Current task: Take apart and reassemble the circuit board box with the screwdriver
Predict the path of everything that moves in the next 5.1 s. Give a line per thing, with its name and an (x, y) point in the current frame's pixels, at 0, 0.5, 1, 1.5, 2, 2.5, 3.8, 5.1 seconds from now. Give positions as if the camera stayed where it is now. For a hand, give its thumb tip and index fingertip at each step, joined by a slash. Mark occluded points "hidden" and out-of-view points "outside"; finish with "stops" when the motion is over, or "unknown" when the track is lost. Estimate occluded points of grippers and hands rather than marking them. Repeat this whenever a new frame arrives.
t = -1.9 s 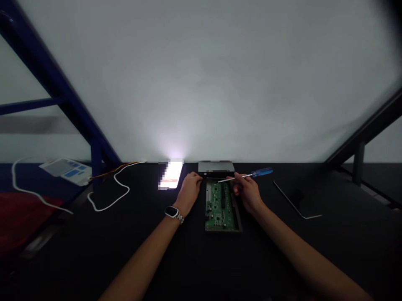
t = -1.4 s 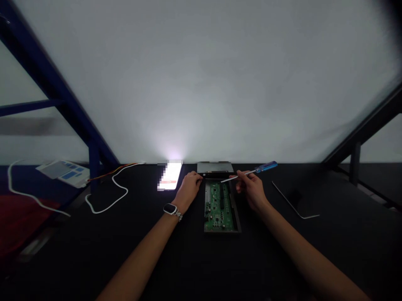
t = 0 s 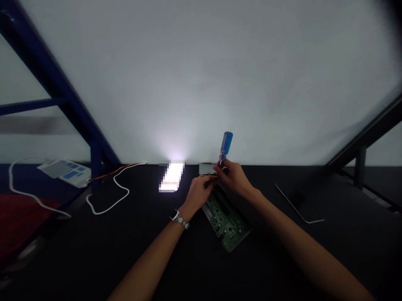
green circuit board: (225, 218) (225, 218) (229, 211) stops
gray metal box base tray: (226, 218) (226, 218) (230, 210) stops
right hand: (215, 168)/(217, 170) (215, 171)/(216, 170) (219, 160)/(223, 162) (220, 159)/(223, 161) (219, 162)/(219, 167) stops

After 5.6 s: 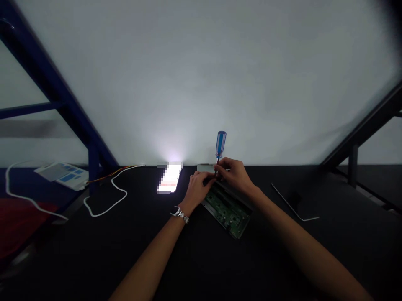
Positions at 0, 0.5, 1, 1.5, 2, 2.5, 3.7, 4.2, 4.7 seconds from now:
blue-handled screwdriver: (219, 156) (219, 155) (219, 157) (220, 157) (241, 165) (246, 170) (252, 172) (251, 175) (259, 175)
left hand: (215, 179)/(217, 177) (216, 179)/(217, 176) (216, 180)/(216, 177) (216, 180)/(217, 178) (210, 188)/(212, 187) (210, 195)/(210, 194) (210, 188)/(212, 187) (213, 183)/(212, 184) (198, 182)/(199, 182)
right hand: (215, 166)/(216, 169) (215, 166)/(216, 169) (215, 167)/(217, 171) (215, 171)/(216, 176) (228, 174)/(228, 176) (232, 175)/(233, 176) (232, 175)/(229, 179) (233, 174)/(229, 179) (239, 172)/(234, 178)

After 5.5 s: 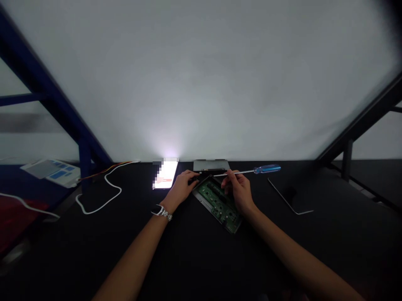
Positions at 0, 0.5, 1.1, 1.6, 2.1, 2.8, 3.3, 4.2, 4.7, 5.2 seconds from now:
blue-handled screwdriver: (250, 171) (247, 168) (233, 171) (226, 170) stops
green circuit board: (219, 203) (219, 203) (223, 202) (221, 199) (212, 204) (216, 200) (216, 200) (213, 200) (212, 192) (216, 176)
left hand: (198, 181)/(201, 176) (197, 179)/(201, 179) (203, 182)/(210, 181) (203, 178)/(210, 176) (204, 178)/(209, 177) (206, 176)/(210, 174) (200, 177)/(205, 177) (197, 178)/(203, 174) (205, 171)/(201, 162) (217, 195)/(218, 169)
right hand: (230, 171)/(227, 177) (227, 172)/(227, 181) (236, 189)/(242, 197) (233, 188)/(239, 195) (231, 189)/(237, 195) (213, 199)/(220, 202) (215, 190)/(220, 189) (211, 194)/(216, 198) (213, 186)/(219, 193) (218, 184)/(216, 182)

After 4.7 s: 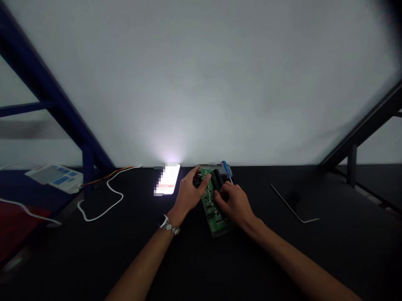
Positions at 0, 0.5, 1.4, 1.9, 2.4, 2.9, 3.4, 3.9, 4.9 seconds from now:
green circuit board: (216, 200) (219, 183) (215, 191) (216, 183) (217, 192) (212, 197) (226, 196) (219, 191) (211, 192)
left hand: (209, 177)/(204, 167) (221, 201)/(222, 174) (207, 188)/(214, 166) (201, 181)/(195, 156) (205, 178)/(190, 159) (210, 178)/(204, 190) (204, 175)/(220, 186) (204, 173)/(208, 185) (204, 174)/(220, 185)
right hand: (216, 192)/(223, 200) (221, 190)/(220, 188) (221, 192)/(220, 188) (229, 186)/(225, 190) unknown

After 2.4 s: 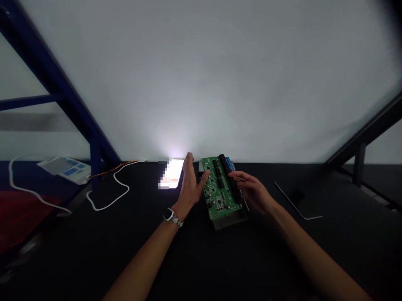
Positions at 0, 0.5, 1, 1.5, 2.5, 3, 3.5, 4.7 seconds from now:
green circuit board: (220, 186) (215, 191) (229, 190) (222, 186) (214, 187) (217, 187) (217, 180) (221, 173)
left hand: (209, 173)/(194, 153) (214, 172)/(207, 185) (208, 169)/(223, 181) (208, 168)/(211, 180) (208, 169)/(223, 180) (202, 166)/(221, 176) (214, 172)/(223, 175) (216, 189)/(221, 181)

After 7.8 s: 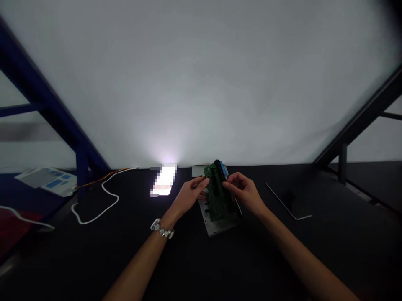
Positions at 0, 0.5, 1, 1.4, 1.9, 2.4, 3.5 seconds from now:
green circuit board: (218, 191) (204, 192) (220, 189) (204, 196) (208, 190) (216, 191) (210, 191)
left hand: (209, 179)/(212, 178) (199, 173)/(214, 183) (203, 176)/(209, 176) (200, 175)/(211, 184) (204, 179)/(211, 175) (208, 204)/(212, 179) (199, 191)/(198, 160)
right hand: (225, 184)/(229, 183) (219, 189)/(219, 191) (224, 184)/(226, 186) (215, 197)/(212, 194) (217, 191)/(218, 190) (222, 189)/(220, 180) (222, 185)/(220, 182)

